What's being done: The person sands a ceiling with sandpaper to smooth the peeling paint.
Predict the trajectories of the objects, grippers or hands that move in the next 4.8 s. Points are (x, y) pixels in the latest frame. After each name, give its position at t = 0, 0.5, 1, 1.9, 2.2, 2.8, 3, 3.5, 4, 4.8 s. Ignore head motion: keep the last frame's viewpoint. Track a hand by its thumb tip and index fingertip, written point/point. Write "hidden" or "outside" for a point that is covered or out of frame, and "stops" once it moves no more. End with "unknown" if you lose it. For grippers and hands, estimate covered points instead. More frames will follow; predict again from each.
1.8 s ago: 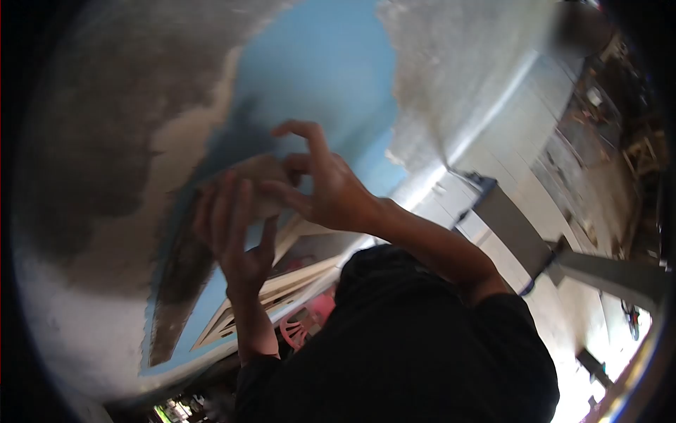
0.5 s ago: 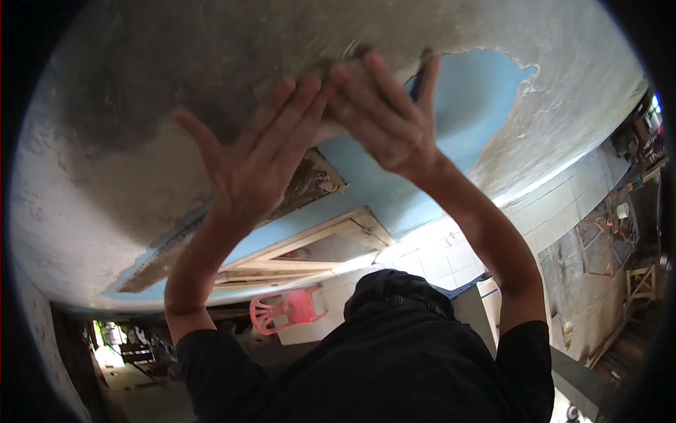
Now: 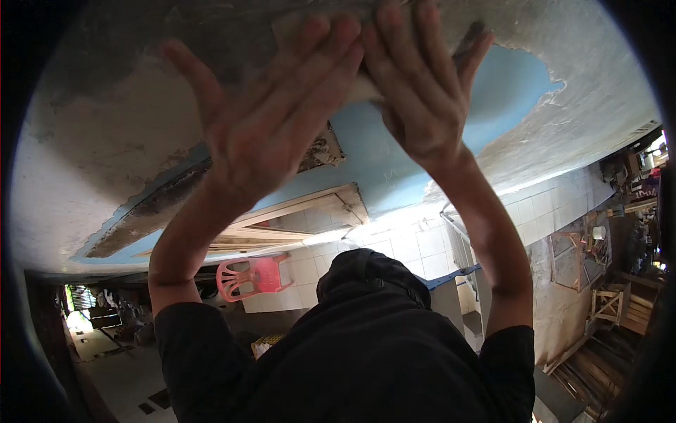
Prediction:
beige sandpaper sheet: (354, 55) (365, 90) (345, 71) (367, 67) (363, 15) (383, 78) (380, 45) (398, 76) (385, 8) (374, 57)
left hand: (337, 86)/(351, 58) (342, 109)/(355, 83) (322, 94)/(336, 63) (346, 95)/(355, 68) (341, 64)/(351, 30) (355, 108)/(366, 79) (356, 89)/(367, 49) (364, 108)/(374, 71) (340, 71)/(356, 19) (331, 111)/(351, 57)
right hand: (366, 79)/(359, 47) (365, 103)/(362, 76) (347, 78)/(338, 53) (379, 80)/(367, 46) (367, 47)/(358, 20) (392, 85)/(380, 63) (388, 51)/(373, 25) (405, 86)/(398, 65) (393, 34)/(379, 8) (371, 88)/(365, 59)

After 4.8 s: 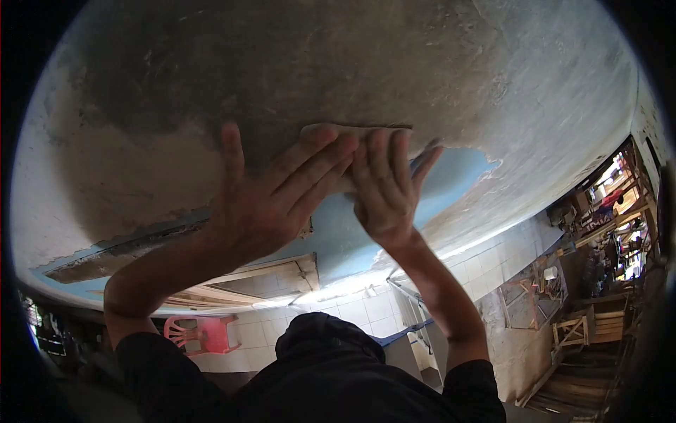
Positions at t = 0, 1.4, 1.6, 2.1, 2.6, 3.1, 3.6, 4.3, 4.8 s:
beige sandpaper sheet: (354, 159) (340, 203) (397, 201) (363, 182) (337, 183) (333, 186) (346, 187) (354, 185) (386, 153)
left hand: (318, 199)/(339, 160) (331, 262)/(348, 241) (182, 229)/(160, 179) (148, 269)/(148, 205) (130, 272)/(140, 204) (112, 284)/(131, 212) (119, 287)/(144, 221) (128, 301)/(148, 225) (126, 298)/(148, 227)
right hand: (346, 180)/(345, 158) (352, 228)/(347, 208) (381, 197)/(382, 177) (350, 184)/(342, 164) (325, 184)/(314, 167) (322, 188)/(306, 174) (333, 187)/(324, 170) (346, 193)/(351, 161) (370, 169)/(390, 136)

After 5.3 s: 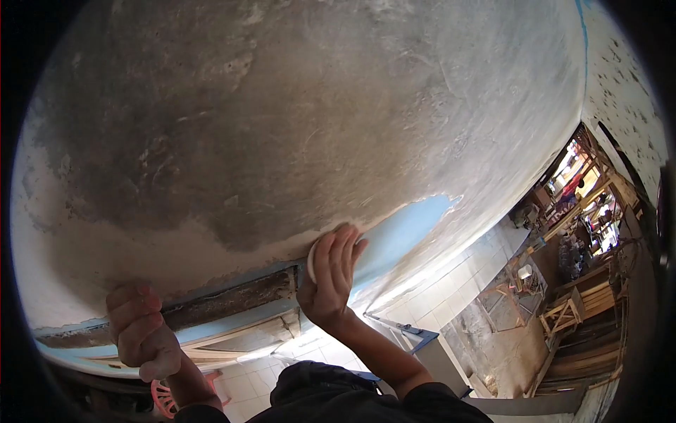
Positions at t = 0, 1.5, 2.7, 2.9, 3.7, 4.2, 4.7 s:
beige sandpaper sheet: (325, 252) (303, 259) (361, 242) (376, 215) (361, 285) (336, 333) (345, 340)
left hand: (143, 384)/(151, 314) (140, 365)/(161, 307) (145, 364)/(165, 307) (148, 364)/(167, 306) (167, 313)/(184, 303) (344, 343)/(333, 325) (341, 346)/(345, 326)
right hand: (316, 263)/(327, 231) (289, 261)/(267, 250) (363, 250)/(367, 221) (366, 227)/(378, 194) (360, 298)/(356, 286) (348, 328)/(341, 324) (341, 345)/(342, 341)

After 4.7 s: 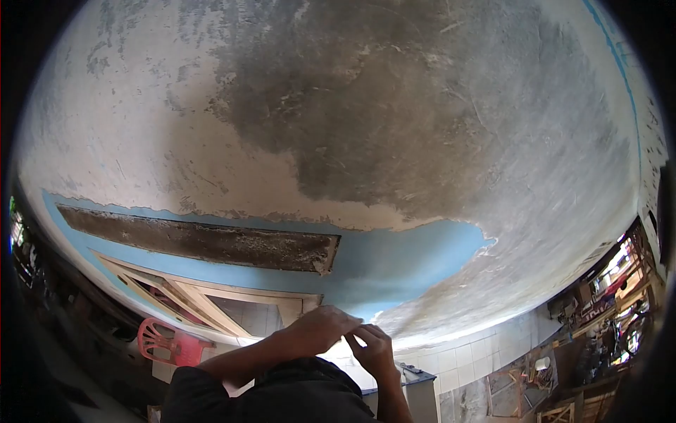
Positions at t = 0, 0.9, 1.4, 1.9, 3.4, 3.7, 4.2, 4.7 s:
beige sandpaper sheet: (352, 330) (374, 294) (354, 283) (402, 225) (368, 212) (360, 233) (373, 208) (370, 219)
left hand: (346, 334)/(357, 319) (367, 307)/(372, 292) (352, 274)/(350, 270) (247, 214)/(239, 191) (210, 214)/(211, 194) (210, 212)/(211, 195) (211, 217)/(213, 198) (205, 217)/(209, 199)
right hand: (346, 334)/(349, 329) (394, 289)/(394, 282) (339, 308)/(358, 276) (381, 242)/(378, 230) (357, 223)/(365, 204) (352, 235)/(359, 215) (362, 219)/(374, 196) (361, 218)/(369, 198)

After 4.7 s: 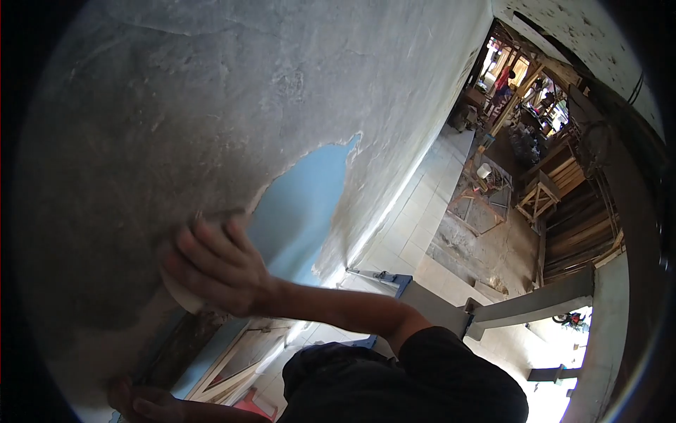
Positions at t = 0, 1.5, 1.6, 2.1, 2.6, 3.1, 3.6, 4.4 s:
beige sandpaper sheet: (193, 272) (216, 241) (220, 269) (225, 273) (204, 277) (205, 259) (214, 274) (222, 270)
left hand: (125, 399)/(109, 378) (143, 397)/(126, 377) (141, 396)/(126, 377) (143, 398)/(128, 378) (142, 388)/(129, 371) stops
right hand: (187, 277)/(168, 259) (222, 263)/(203, 229) (224, 280)/(207, 248) (226, 285)/(212, 255) (211, 283)/(182, 256) (211, 280)/(189, 248) (214, 284)/(196, 255) (232, 274)/(200, 253)

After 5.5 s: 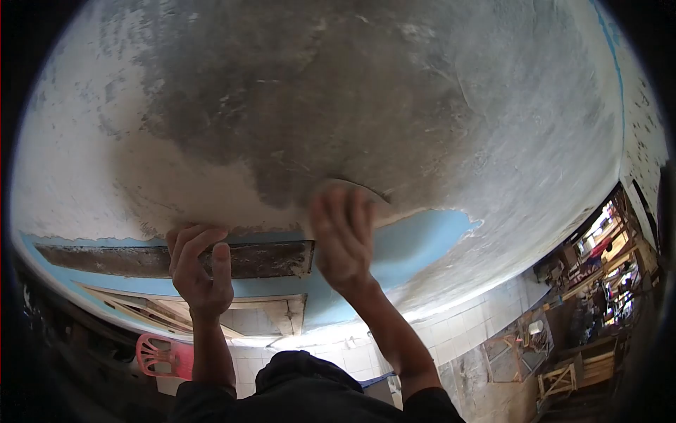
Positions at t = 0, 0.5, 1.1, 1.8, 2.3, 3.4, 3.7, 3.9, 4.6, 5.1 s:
beige sandpaper sheet: (344, 208) (327, 226) (367, 246) (229, 274) (222, 219) (215, 169) (229, 170) (236, 208) (214, 157) (231, 198)
left hand: (225, 244)/(218, 231) (185, 246)/(191, 226) (202, 240)/(207, 238) (254, 300)/(238, 274) (241, 232)/(238, 200) (234, 182)/(222, 143) (244, 189)/(228, 154) (252, 215)/(237, 183) (236, 186)/(219, 144) (250, 210)/(233, 176)
right hand: (329, 226)/(322, 201) (317, 242)/(302, 230) (371, 266)/(360, 255) (366, 316)/(366, 309) (338, 339)/(342, 334) (343, 343)/(345, 339) (344, 347)/(347, 343) stops

